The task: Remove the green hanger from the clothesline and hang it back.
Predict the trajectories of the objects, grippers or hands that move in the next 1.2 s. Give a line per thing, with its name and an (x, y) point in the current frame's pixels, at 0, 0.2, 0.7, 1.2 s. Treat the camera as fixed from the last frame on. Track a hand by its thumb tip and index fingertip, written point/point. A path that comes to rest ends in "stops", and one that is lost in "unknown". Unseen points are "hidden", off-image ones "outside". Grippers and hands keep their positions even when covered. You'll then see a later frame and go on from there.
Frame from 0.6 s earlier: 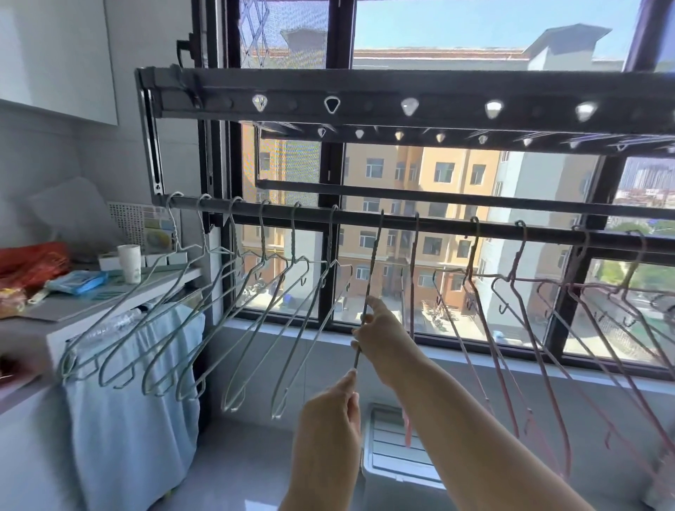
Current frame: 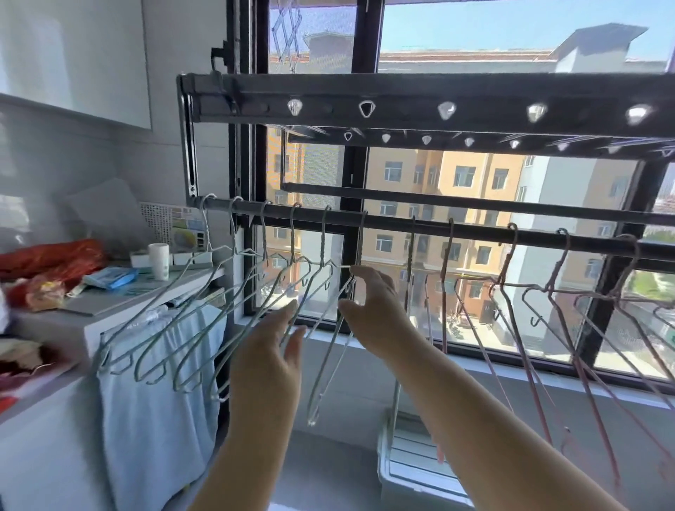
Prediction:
left hand: (309, 335)/(297, 305) (289, 309)/(279, 285) (297, 317)/(296, 308) (300, 314)/(301, 305)
right hand: (343, 301)/(347, 264) (327, 309)/(331, 276) (335, 308)/(338, 277) (336, 316)/(341, 286)

